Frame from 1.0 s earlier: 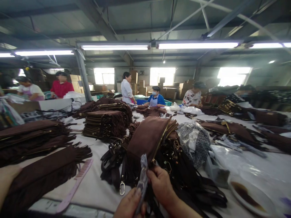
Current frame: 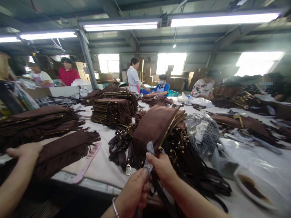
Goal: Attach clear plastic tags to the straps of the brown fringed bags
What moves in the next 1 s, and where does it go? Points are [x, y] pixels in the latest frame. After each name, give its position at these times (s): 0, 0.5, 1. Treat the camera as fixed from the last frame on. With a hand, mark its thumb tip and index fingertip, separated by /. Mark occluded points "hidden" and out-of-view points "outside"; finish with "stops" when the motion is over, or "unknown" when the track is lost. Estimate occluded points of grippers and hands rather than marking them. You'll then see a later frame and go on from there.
right hand: [146, 153]/[148, 158] [150, 151]/[150, 160] [153, 155]/[155, 169]

